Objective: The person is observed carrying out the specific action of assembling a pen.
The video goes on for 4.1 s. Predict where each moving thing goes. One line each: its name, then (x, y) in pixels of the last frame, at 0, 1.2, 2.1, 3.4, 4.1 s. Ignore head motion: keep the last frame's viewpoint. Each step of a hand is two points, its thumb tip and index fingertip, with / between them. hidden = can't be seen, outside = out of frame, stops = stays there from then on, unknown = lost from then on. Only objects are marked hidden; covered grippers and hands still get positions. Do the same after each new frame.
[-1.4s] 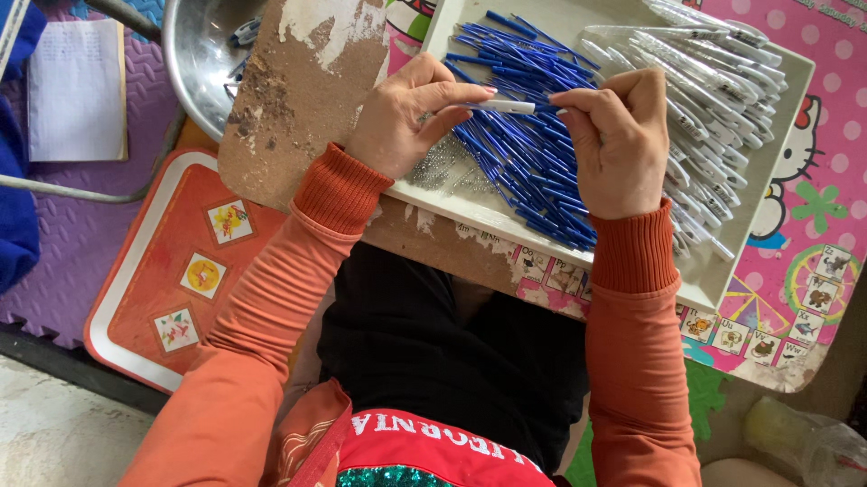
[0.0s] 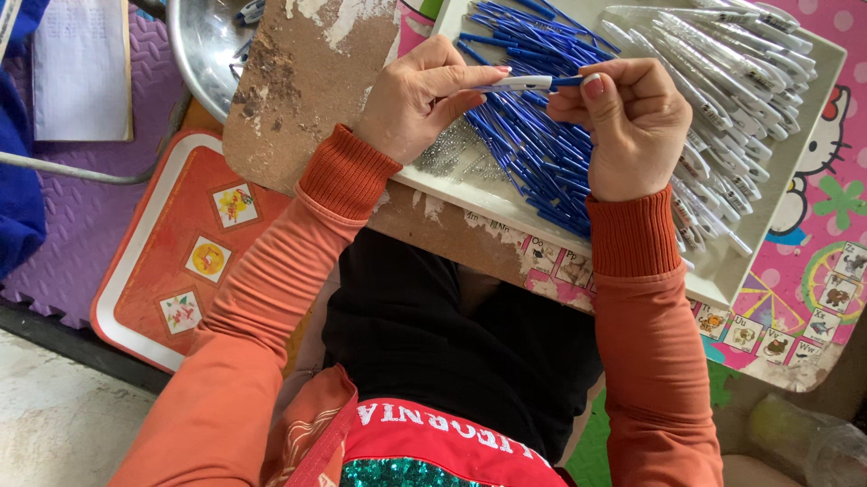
right hand: (591, 73)/(589, 77) (590, 72)/(585, 76) (600, 72)/(600, 63) (583, 74)/(585, 81) (595, 73)/(598, 80)

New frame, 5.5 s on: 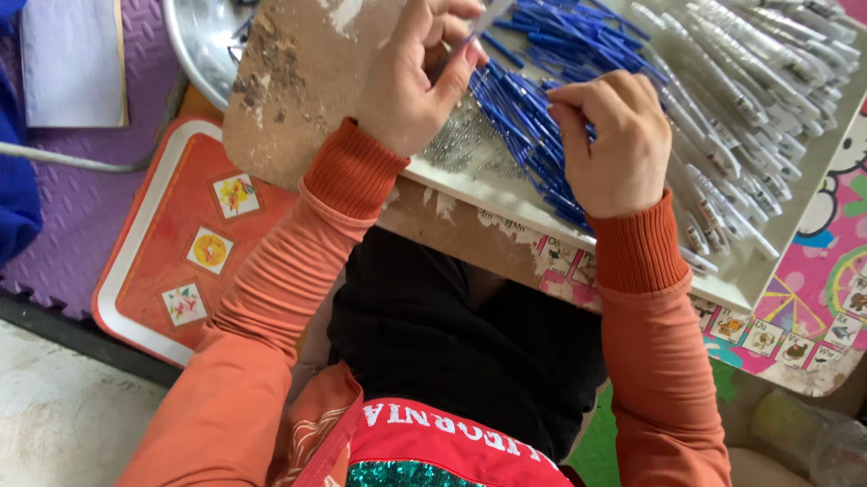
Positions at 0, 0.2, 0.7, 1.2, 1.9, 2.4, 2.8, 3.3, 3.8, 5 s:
white pen barrel: (482, 22) (497, 18) (503, 21) (508, 25) (519, 35) (521, 61) (516, 61) (518, 63) stops
thick blue pen insert: hidden outside outside outside outside (585, 38) (600, 38) (598, 40) (594, 43) (582, 49)
thin blue pen refill: hidden hidden hidden (535, 39) (606, 41) (665, 43) (692, 62) (688, 64) (679, 62) (658, 64)
left hand: (473, 45)/(475, 10) (483, 48)/(482, 28) (485, 52)/(488, 28) (491, 50)/(503, 24) (499, 60)/(513, 31) (499, 77)/(517, 50) (494, 75)/(516, 53) stops
right hand: (559, 93)/(555, 101) (565, 136)/(565, 149) (560, 153)/(565, 158) (533, 53)/(530, 55) (541, 40)/(535, 41) (619, 24)/(605, 20) (660, 21)/(648, 21) (655, 23)/(641, 32) (640, 26)/(628, 33) (613, 34)/(597, 44)

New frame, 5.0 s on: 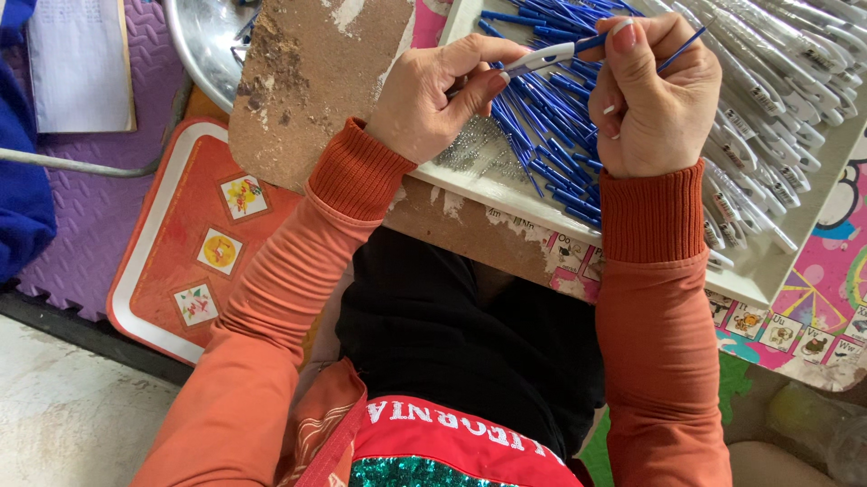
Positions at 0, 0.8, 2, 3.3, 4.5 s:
white pen barrel: (526, 64) (557, 41) (539, 56) (528, 62) (531, 52)
thick blue pen insert: (593, 42) (662, 18) (628, 31) (590, 45) (605, 22)
thin blue pen refill: (673, 55) (726, 51) (699, 58) (665, 64) hidden
left hand: (504, 77)/(524, 53) (491, 81)/(512, 16) (508, 87)/(511, 13) (507, 77)/(524, 49) (508, 69)/(522, 38)
right hand: (626, 25)/(609, 37) (700, 9)/(689, 29) (665, 18)/(659, 37) (615, 31)/(612, 45) (552, 57)/(561, 59)

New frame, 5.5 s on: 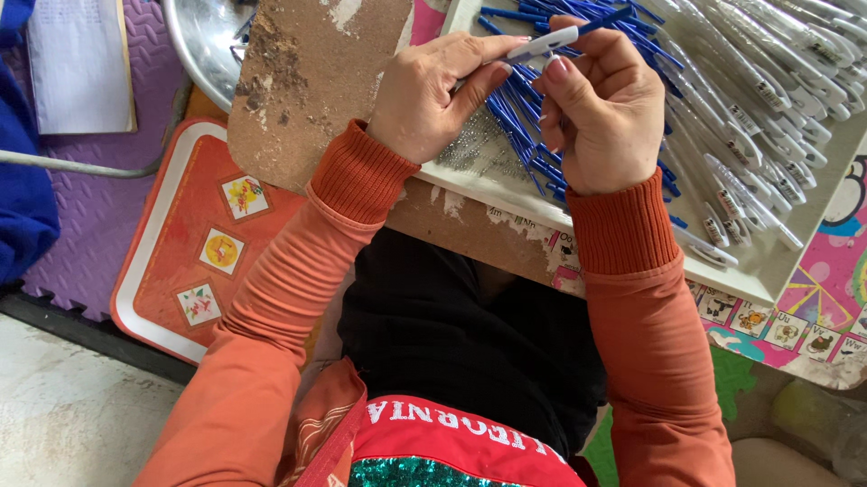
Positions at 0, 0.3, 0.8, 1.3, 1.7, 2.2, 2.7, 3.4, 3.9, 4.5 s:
white pen barrel: (531, 49) (535, 54) (528, 41) (527, 51) (514, 42) (478, 32) (470, 31) (524, 13) (486, 24) (515, 42)
thick blue pen insert: (606, 20) (610, 27) (609, 7) (638, 29) (614, 39) (600, 45) (585, 58) (616, 47) (586, 51) (626, 40)
thin blue pen refill: hidden hidden (639, 51) (709, 41) (686, 43) (672, 45) (608, 68) (650, 73) (626, 72) (715, 68)
left hand: (505, 70)/(522, 39) (508, 75)/(527, 41) (502, 67)/(522, 35) (502, 69)/(520, 45) (494, 61)/(502, 44) (481, 47)/(485, 32) (475, 46)/(478, 24) (501, 80)/outside (494, 70)/(506, 3) (493, 70)/(522, 23)
right hand: (551, 62)/(557, 35) (560, 49)/(555, 42) (609, 33)/(586, 22) (692, 14)/(665, 20) (662, 17)/(636, 28) (647, 21)/(625, 32) (563, 51)/(574, 79) (591, 50)/(597, 52) (562, 52)/(578, 60) (687, 23)/(689, 39)

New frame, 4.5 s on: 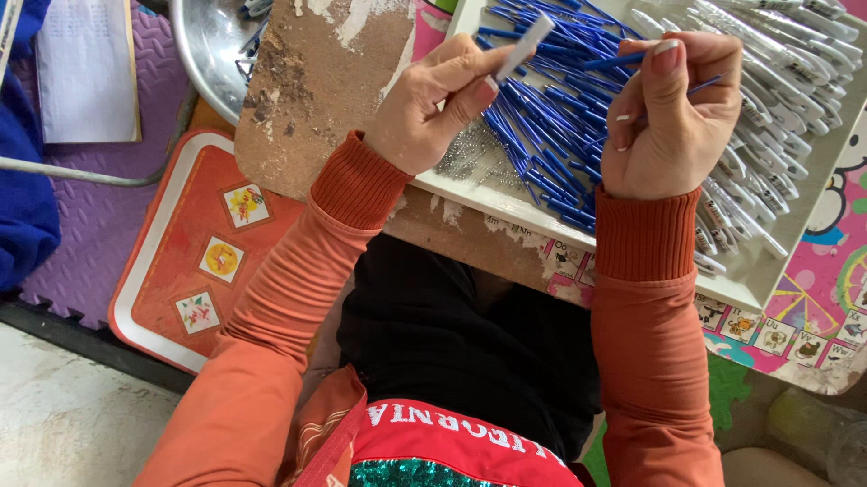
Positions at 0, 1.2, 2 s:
white pen barrel: (512, 61) (526, 92) (528, 92)
thick blue pen insert: (615, 61) (605, 59) (588, 69)
thin blue pen refill: (698, 87) (661, 87) (651, 92)
left hand: (492, 86)/(519, 43) (498, 99)/(528, 83) (501, 102)/(531, 84)
right hand: (671, 46)/(673, 61) (613, 43)/(639, 49) (607, 46)/(618, 70)

